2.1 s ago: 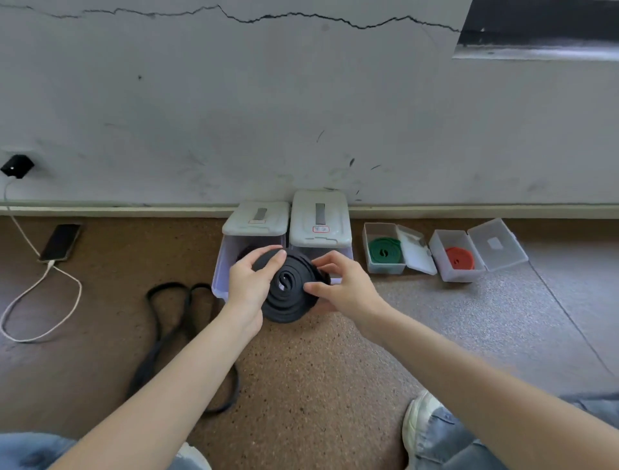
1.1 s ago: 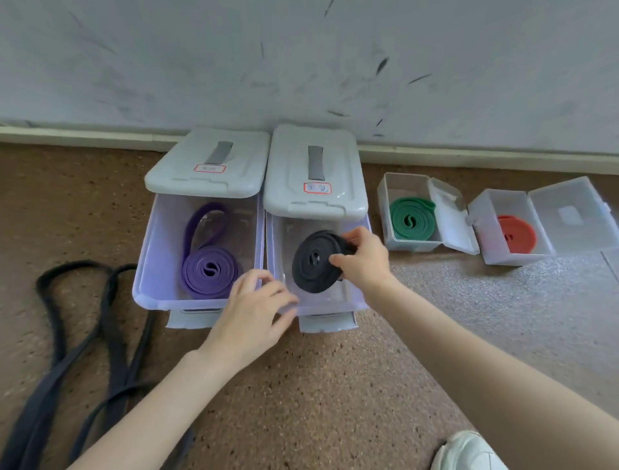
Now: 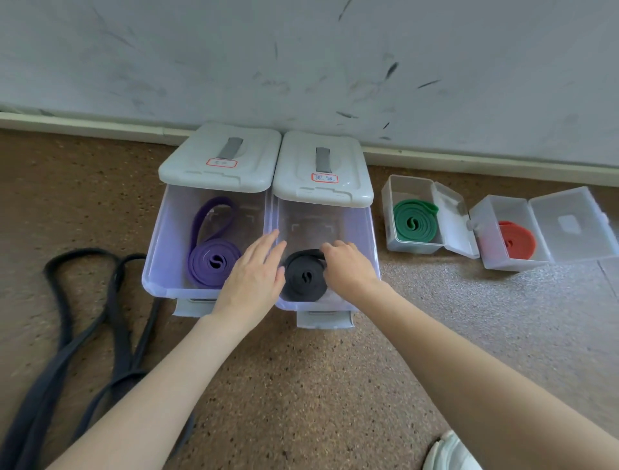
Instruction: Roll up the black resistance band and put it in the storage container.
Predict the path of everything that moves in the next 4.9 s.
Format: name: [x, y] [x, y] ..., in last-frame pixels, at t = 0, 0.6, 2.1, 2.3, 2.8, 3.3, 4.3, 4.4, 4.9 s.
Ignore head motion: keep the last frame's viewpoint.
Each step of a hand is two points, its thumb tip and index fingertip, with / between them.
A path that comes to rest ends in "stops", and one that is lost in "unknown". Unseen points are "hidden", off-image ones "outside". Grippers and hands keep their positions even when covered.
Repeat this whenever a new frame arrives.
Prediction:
black resistance band: [97, 339] [97, 339] outside [330, 469] [292, 433] outside outside outside outside
left hand: [281, 262]/[282, 232] [105, 440]/[90, 402] unknown
right hand: [329, 262]/[323, 251] [163, 435]/[163, 373] unknown

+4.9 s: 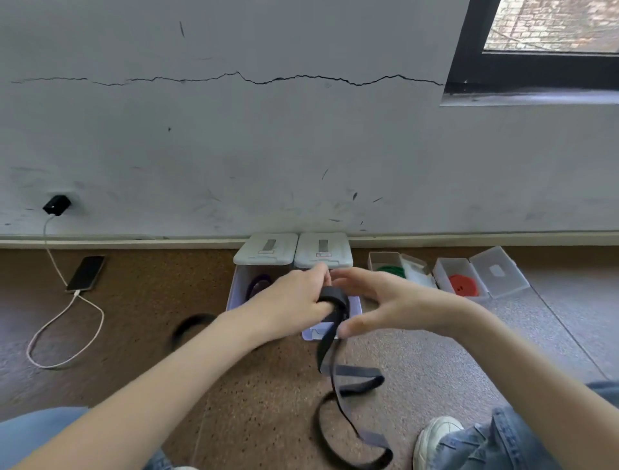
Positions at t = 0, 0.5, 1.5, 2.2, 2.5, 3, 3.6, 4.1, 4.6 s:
black resistance band: [334, 354] [341, 321] [367, 323] [356, 344] [344, 332] [347, 357] [360, 341] [358, 352] [334, 330]
left hand: [334, 299]/[331, 291] [296, 285]/[302, 285] [271, 293]/[278, 295] [334, 304]/[331, 265] [326, 299]/[330, 303] [322, 308]/[332, 300] [323, 280]/[319, 287] [319, 268]/[328, 276] [337, 266]/[324, 250]
right hand: [331, 332]/[320, 281] [354, 277]/[356, 267] [393, 247]/[385, 241] [337, 291]/[325, 282] [352, 271]/[354, 260] [355, 344]/[354, 313] [349, 327]/[342, 309] [332, 294]/[326, 282] [320, 292]/[330, 260]

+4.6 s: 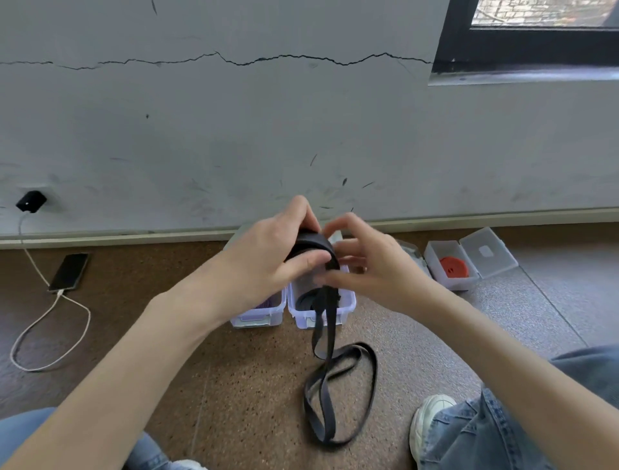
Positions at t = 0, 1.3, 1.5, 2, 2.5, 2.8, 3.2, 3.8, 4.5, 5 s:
black resistance band: [329, 315] [352, 317] [337, 317] [343, 352] [317, 294] [332, 316] [316, 246] [314, 260] [323, 287] [314, 263]
left hand: [330, 249]/[315, 234] [310, 259]/[319, 258] [305, 255]/[316, 262] [323, 325]/[330, 305] [306, 253]/[311, 240] [317, 297]/[323, 278] [303, 253]/[315, 239] [310, 266]/[316, 249] [318, 294]/[322, 277] [322, 280]/[315, 259]
right hand: [313, 278]/[322, 245] [314, 265]/[318, 238] [304, 277]/[310, 245] [317, 310]/[297, 303] [313, 273]/[326, 255] [322, 292]/[300, 281] [320, 253]/[329, 232] [319, 267]/[331, 246] [326, 289]/[325, 265] [328, 276]/[337, 264]

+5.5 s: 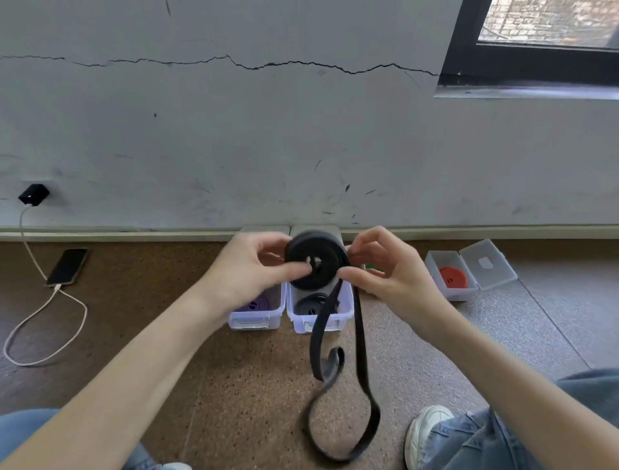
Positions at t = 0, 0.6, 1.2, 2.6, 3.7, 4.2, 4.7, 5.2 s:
black resistance band: [315, 262] [321, 300] [315, 301] [317, 268] [319, 277] [320, 264] [310, 257] [317, 308]
left hand: [316, 271]/[314, 251] [325, 292]/[331, 276] [322, 297]/[326, 280] [314, 258]/[319, 250] [317, 269]/[321, 253] [313, 262]/[314, 249] [305, 233]/[315, 238] [329, 288]/[328, 286]
right hand: [337, 274]/[349, 255] [330, 295]/[320, 278] [331, 301]/[331, 279] [335, 280]/[346, 256] [340, 274]/[337, 245] [346, 266]/[349, 248] [342, 257]/[351, 249] [330, 291]/[326, 271]

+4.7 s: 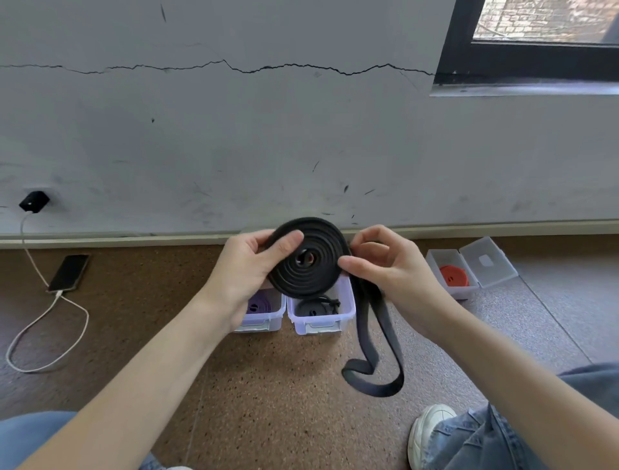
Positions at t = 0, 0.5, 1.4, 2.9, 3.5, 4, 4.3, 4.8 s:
black resistance band: [308, 259] [316, 311] [308, 267] [328, 272] [368, 284] [378, 292] [321, 300] [310, 293]
left hand: [302, 235]/[312, 240] [327, 289]/[326, 288] [291, 243]/[302, 241] [309, 255]/[313, 271] [349, 265]/[352, 275] [357, 271]/[354, 285] [313, 292]/[314, 300] [294, 304]/[288, 284]
right hand: [339, 258]/[348, 250] [328, 292]/[323, 272] [337, 274]/[341, 251] [351, 265]/[347, 248] [384, 260]/[377, 261] [353, 329]/[376, 268] [311, 330]/[326, 290] [312, 316]/[317, 291]

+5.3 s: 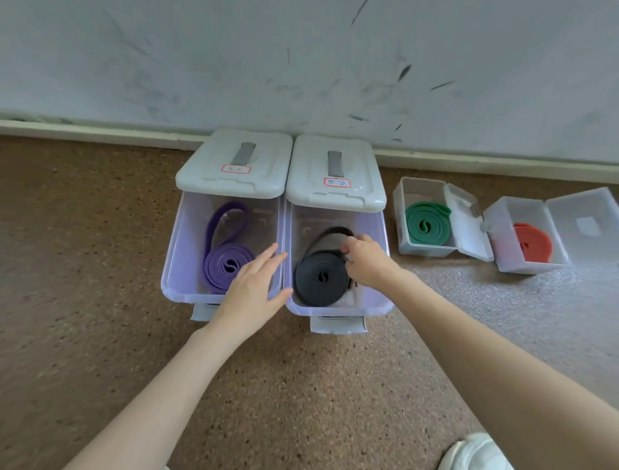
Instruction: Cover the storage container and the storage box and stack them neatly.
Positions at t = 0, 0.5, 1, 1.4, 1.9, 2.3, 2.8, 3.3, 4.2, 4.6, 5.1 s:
white container lid with gray handle: [238, 163] [233, 162] [204, 203] [222, 223] [223, 232] [210, 247] [210, 246] [207, 250] [216, 252] stops
white container lid with gray handle: [335, 172] [335, 172] [335, 172] [335, 172] [335, 172] [335, 172] [335, 172] [335, 172] [335, 172] [335, 172] [351, 166]
translucent purple storage container: [225, 245] [225, 245] [225, 245] [225, 245] [224, 276] [211, 289] [212, 287] hidden hidden hidden hidden
left hand: [292, 283]/[286, 245] [189, 189]/[175, 165] [158, 245]/[145, 240] [186, 252]/[170, 236] [178, 257]/[173, 237] [162, 276]/[151, 250] [167, 273]/[149, 240] [205, 246]/[201, 215] [219, 246]/[213, 218] [253, 211]/[248, 186] [307, 202]/[293, 180]
right hand: [352, 260]/[344, 249] [263, 206]/[276, 188] [257, 222]/[279, 225] [272, 259]/[281, 238] [270, 279]/[269, 245] [225, 342]/[207, 267] [219, 325]/[209, 276] [217, 187]/[245, 164] [237, 184]/[242, 171] [328, 193]/[323, 172] [383, 200]/[400, 181]

